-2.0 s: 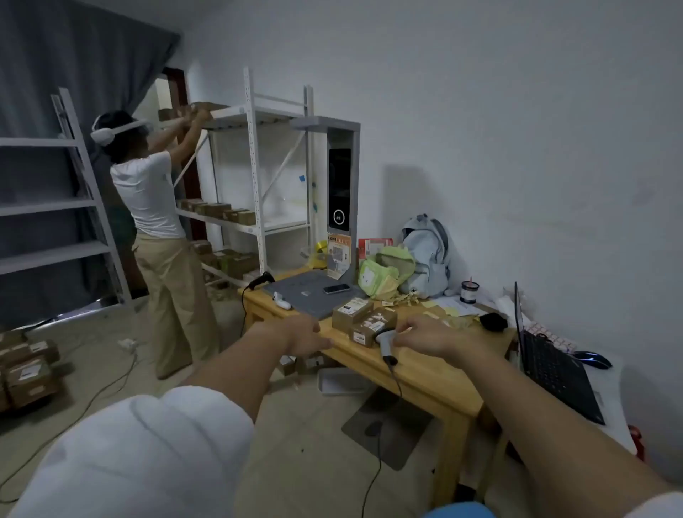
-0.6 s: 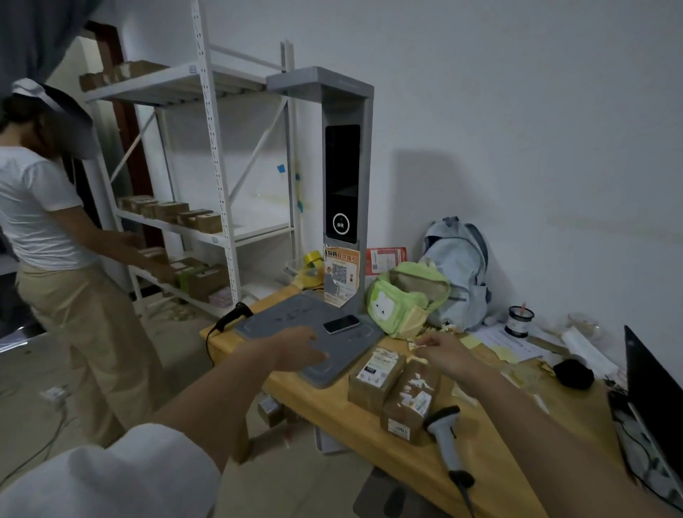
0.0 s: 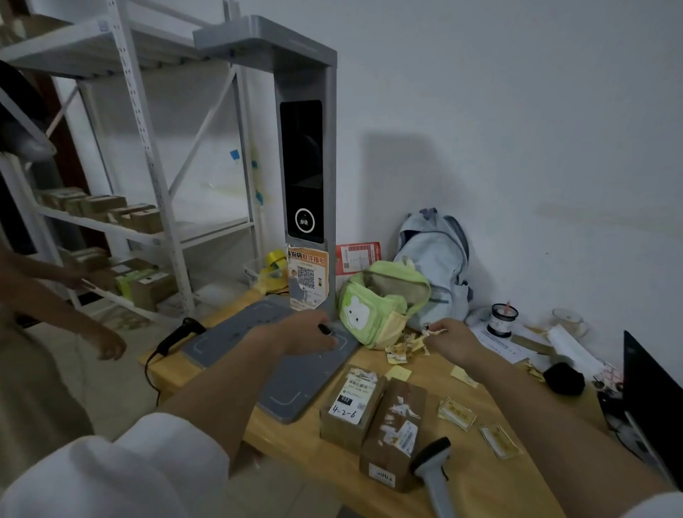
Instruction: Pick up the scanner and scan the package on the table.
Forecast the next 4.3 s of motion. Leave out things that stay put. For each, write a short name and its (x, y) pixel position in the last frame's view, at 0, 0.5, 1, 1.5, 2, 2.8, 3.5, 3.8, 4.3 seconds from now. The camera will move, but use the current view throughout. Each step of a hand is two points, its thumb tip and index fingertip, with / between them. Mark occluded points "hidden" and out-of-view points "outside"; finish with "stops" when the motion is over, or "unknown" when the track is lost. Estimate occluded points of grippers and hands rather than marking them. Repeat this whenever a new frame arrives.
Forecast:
handheld barcode scanner: (434, 475) (434, 475) (434, 475) (434, 475) (437, 469) (440, 476) (425, 448) (429, 435) (433, 437)
left hand: (334, 339)/(326, 329) (351, 312)/(343, 304) (370, 336)/(368, 328) (362, 397)/(367, 371) (353, 417)/(357, 375) stops
right hand: (427, 339)/(437, 337) (431, 329)/(444, 323) (431, 360)/(441, 354) (447, 444)/(446, 452) (430, 469)/(436, 476) (441, 498)/(438, 487) (436, 463)/(427, 454) (443, 449)/(436, 439) (445, 447)/(444, 445)

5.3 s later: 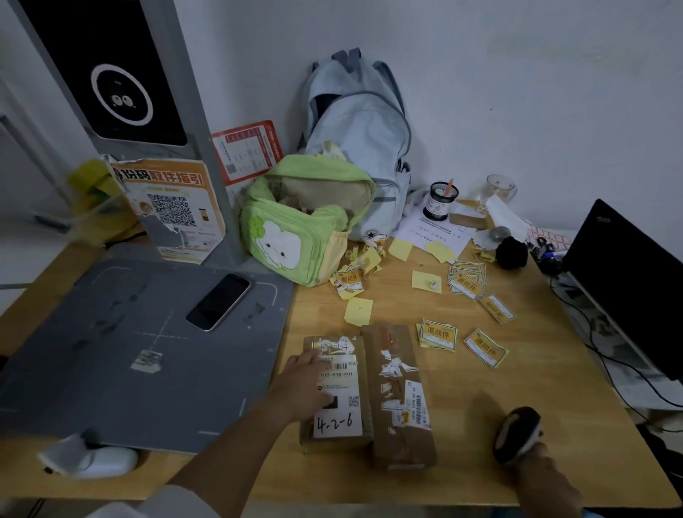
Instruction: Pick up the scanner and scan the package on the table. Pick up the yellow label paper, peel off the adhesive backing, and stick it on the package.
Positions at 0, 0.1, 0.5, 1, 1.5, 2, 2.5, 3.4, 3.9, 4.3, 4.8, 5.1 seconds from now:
yellow printed return label: (439, 334) (439, 334) (439, 334) (439, 334) (441, 330) (447, 329) (454, 312) (474, 160) (509, 112) outside outside outside
left hand: (332, 394)/(329, 355) (329, 388)/(328, 357) (328, 351)/(326, 347) (383, 318)/(390, 316) (428, 326)/(424, 305) (436, 332)/(433, 329) (444, 310)/(439, 307) (446, 156)/(439, 160) (457, 101)/(463, 92) outside outside outside
right hand: (515, 458)/(528, 450) (527, 461)/(543, 451) (543, 442)/(564, 439) (490, 339)/(482, 332) (452, 335)/(456, 324) (463, 318)/(460, 319) (464, 308)/(464, 308) (515, 145)/(501, 143) (556, 129)/(534, 132) outside/(618, 46) unknown

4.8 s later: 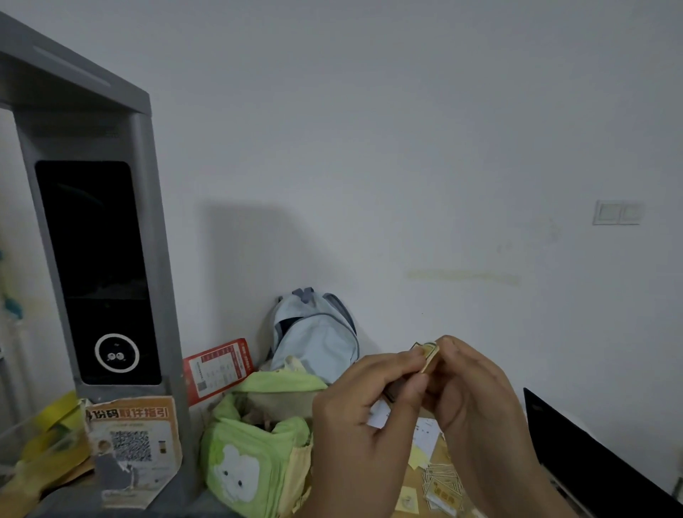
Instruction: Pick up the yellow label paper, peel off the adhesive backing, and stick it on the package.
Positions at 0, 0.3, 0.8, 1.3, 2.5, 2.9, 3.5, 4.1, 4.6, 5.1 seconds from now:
yellow printed return label: (423, 358) (418, 358) (358, 344) (305, 353) (377, 389) (383, 409) (384, 470) (376, 486) outside outside
pale yellow backing paper: hidden hidden (395, 349) (420, 374) outside stops
left hand: (420, 371)/(426, 347) (414, 374)/(421, 348) (335, 341)/(348, 342) (276, 348)/(286, 354) (373, 424)/(372, 405) (409, 450)/(411, 415) (388, 447)/(361, 424) (359, 495)/(358, 469) outside outside
right hand: (444, 355)/(421, 375) (430, 361)/(410, 381) (419, 368)/(424, 391) (438, 381)/(444, 414) (393, 412)/(367, 421) (402, 423)/(394, 429) (397, 453)/(405, 452) (393, 471)/(393, 474) outside outside

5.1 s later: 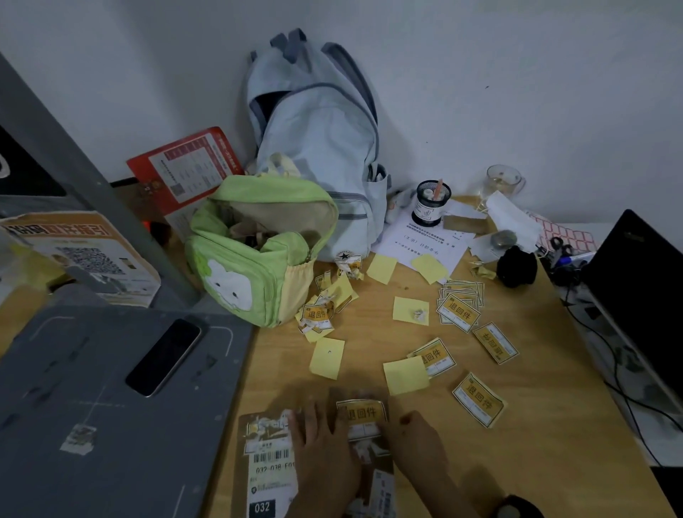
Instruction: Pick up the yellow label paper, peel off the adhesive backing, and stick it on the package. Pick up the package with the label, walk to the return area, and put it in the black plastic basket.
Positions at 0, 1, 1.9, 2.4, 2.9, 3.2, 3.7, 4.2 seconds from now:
long brown cardboard package with torn stickers: (365, 465) (414, 385) hidden hidden hidden hidden hidden hidden
yellow printed return label: (362, 418) (419, 302) hidden hidden hidden hidden hidden hidden
left hand: (363, 474)/(347, 435) (414, 333)/(387, 268) outside unknown
right hand: (377, 416)/(397, 426) (452, 286)/(452, 327) unknown

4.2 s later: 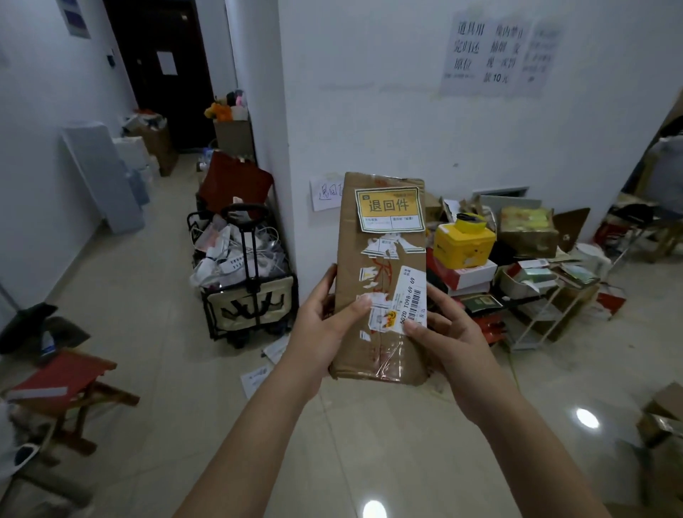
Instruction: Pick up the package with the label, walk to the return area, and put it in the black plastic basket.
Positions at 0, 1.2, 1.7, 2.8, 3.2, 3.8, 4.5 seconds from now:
long brown cardboard package with torn stickers: (381, 278) (360, 188) (356, 182) (339, 227) (340, 254) (341, 294) (344, 306)
yellow printed return label: (390, 210) (360, 160) (356, 161) (334, 215) (335, 243) (338, 283) (341, 297)
left hand: (371, 299)/(356, 265) (365, 202)/(348, 186) (358, 192)/(350, 178) (345, 230)/(334, 229) (343, 259)/(335, 257) (345, 296)/(337, 297) (345, 313)/(338, 316)
right hand: (403, 326)/(414, 281) (365, 205)/(372, 188) (358, 194)/(367, 180) (348, 233)/(348, 227) (347, 258)/(346, 252) (346, 300)/(349, 298) (349, 312)/(349, 308)

